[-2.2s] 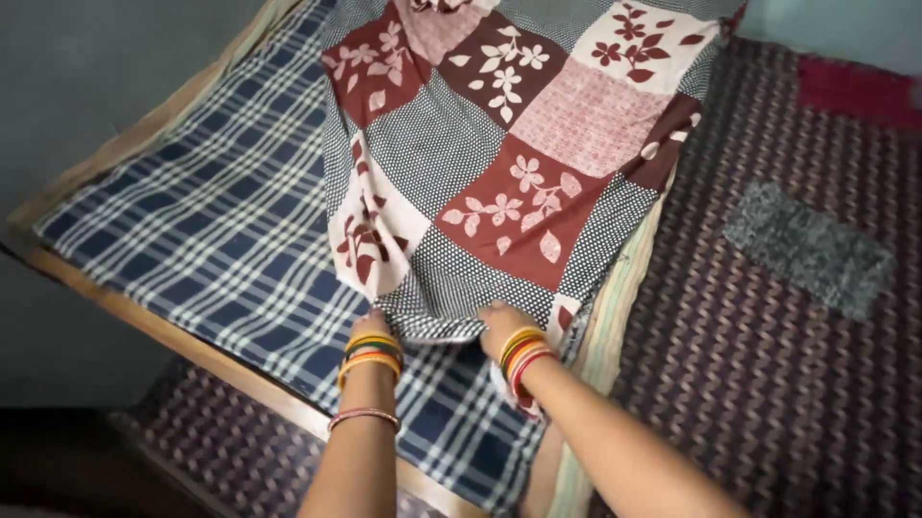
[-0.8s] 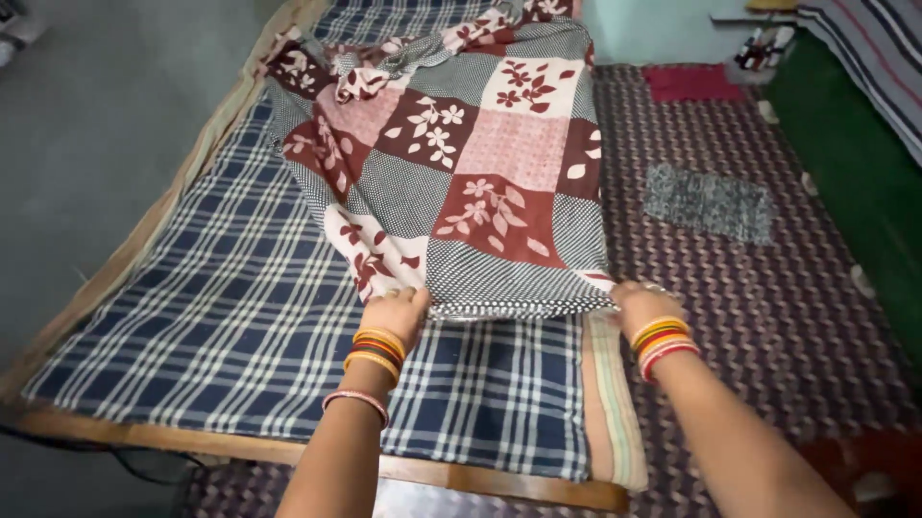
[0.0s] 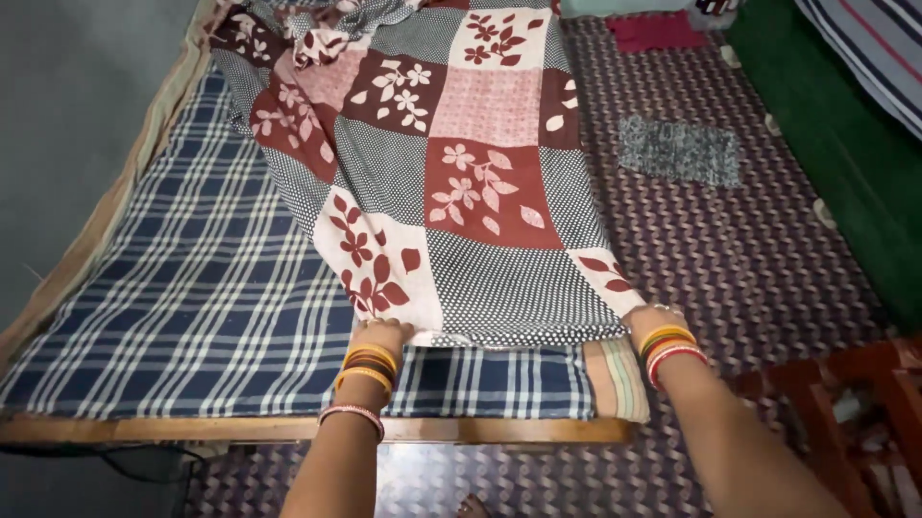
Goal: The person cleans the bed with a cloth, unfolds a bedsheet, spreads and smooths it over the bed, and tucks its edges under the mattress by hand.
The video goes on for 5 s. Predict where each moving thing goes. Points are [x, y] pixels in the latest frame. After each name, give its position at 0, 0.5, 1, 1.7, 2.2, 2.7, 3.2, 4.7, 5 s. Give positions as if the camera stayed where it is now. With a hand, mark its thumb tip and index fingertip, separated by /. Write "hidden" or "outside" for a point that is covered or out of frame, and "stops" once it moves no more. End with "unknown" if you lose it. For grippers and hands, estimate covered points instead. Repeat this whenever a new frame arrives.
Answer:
maroon and pink floral patchwork bedsheet: [418, 151] [420, 154] [414, 162] [418, 184] [391, 200] [400, 197] [398, 203] [433, 203] [423, 200]
left hand: [392, 345]/[409, 332] [405, 341]/[415, 340] [404, 381]/[409, 380] [381, 382]/[379, 349] [334, 354]/[321, 341] [335, 338]/[338, 339] [332, 291]/[323, 283] [351, 281]/[347, 286] [301, 280]/[318, 275]
right hand: [638, 322]/[628, 324] [637, 340]/[630, 338] [628, 374]/[623, 365] [518, 347]/[511, 314] [364, 360]/[348, 337] [397, 328]/[386, 326] [401, 365]/[392, 369] [416, 315]/[396, 291] [384, 284]/[398, 258]

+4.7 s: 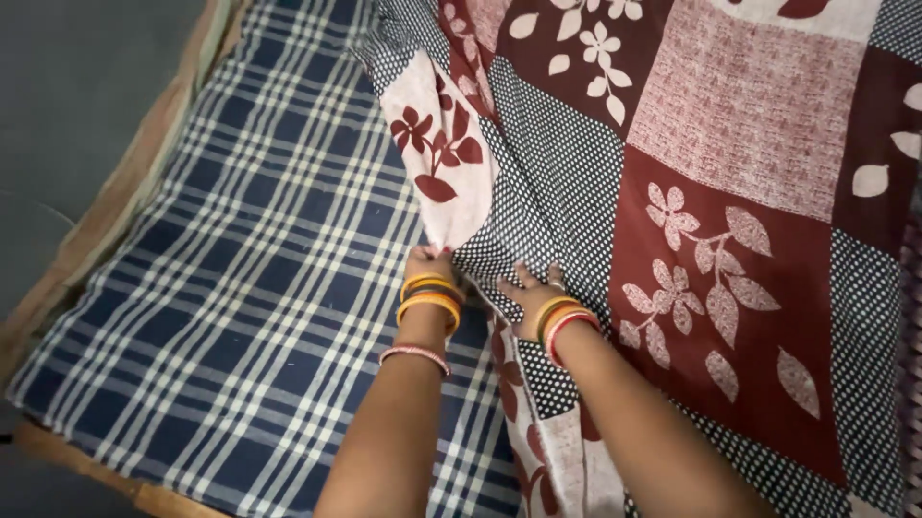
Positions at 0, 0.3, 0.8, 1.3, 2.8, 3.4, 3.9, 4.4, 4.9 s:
maroon and pink floral patchwork bedsheet: [598, 180] [586, 181] [573, 143] [577, 127] [562, 97] [610, 106] [557, 119] [546, 118] [543, 115]
left hand: [449, 249]/[443, 253] [389, 235]/[412, 231] [352, 214]/[358, 222] [347, 196]/[350, 190] [329, 123]/[341, 116] [307, 105]/[315, 116] [334, 109]/[343, 108] [301, 146]/[311, 156] [359, 130]/[380, 138]
right hand: [515, 331]/[500, 285] [489, 283]/[518, 250] [376, 292]/[397, 220] [364, 253]/[366, 249] [322, 217]/[317, 186] [381, 206]/[377, 200] [352, 157]/[318, 85] [302, 214]/[297, 133] [386, 132]/[365, 150]

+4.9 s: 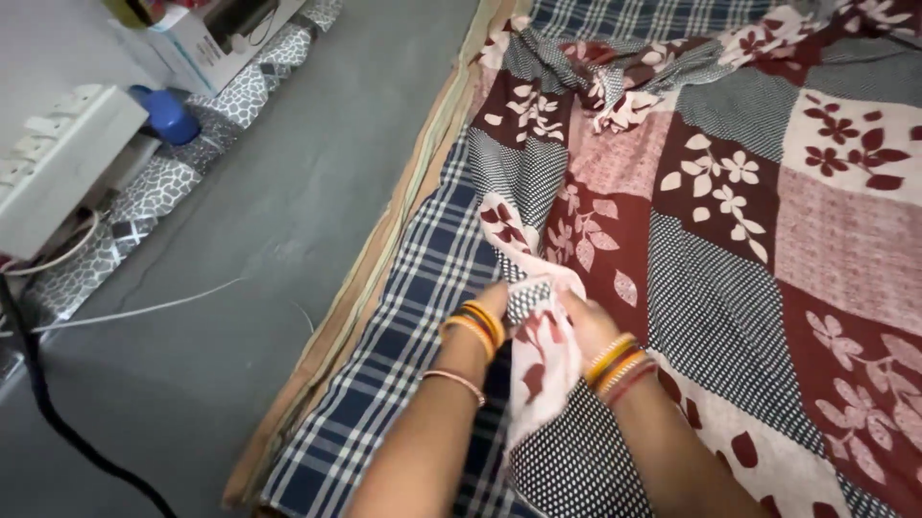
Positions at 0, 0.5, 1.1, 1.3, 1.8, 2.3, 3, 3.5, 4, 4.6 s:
maroon and pink floral patchwork bedsheet: [706, 273] [716, 280] [708, 280] [708, 273] [678, 257] [670, 247] [679, 237] [698, 218] [711, 214] [702, 221]
left hand: [511, 275]/[525, 281] [456, 273]/[451, 280] [461, 284]/[446, 281] [412, 273]/[398, 256] [326, 327]/[330, 320] [375, 321]/[366, 323] [333, 339]/[328, 316] [341, 331]/[338, 315] [372, 354]/[356, 332] [432, 371]/[417, 338]
right hand: [563, 286]/[540, 300] [610, 286]/[603, 276] [556, 303]/[547, 300] [509, 334]/[506, 302] [412, 345]/[405, 338] [374, 359]/[377, 352] [451, 381]/[431, 377] [454, 403]/[430, 391] [460, 444]/[432, 428] [503, 439]/[487, 392]

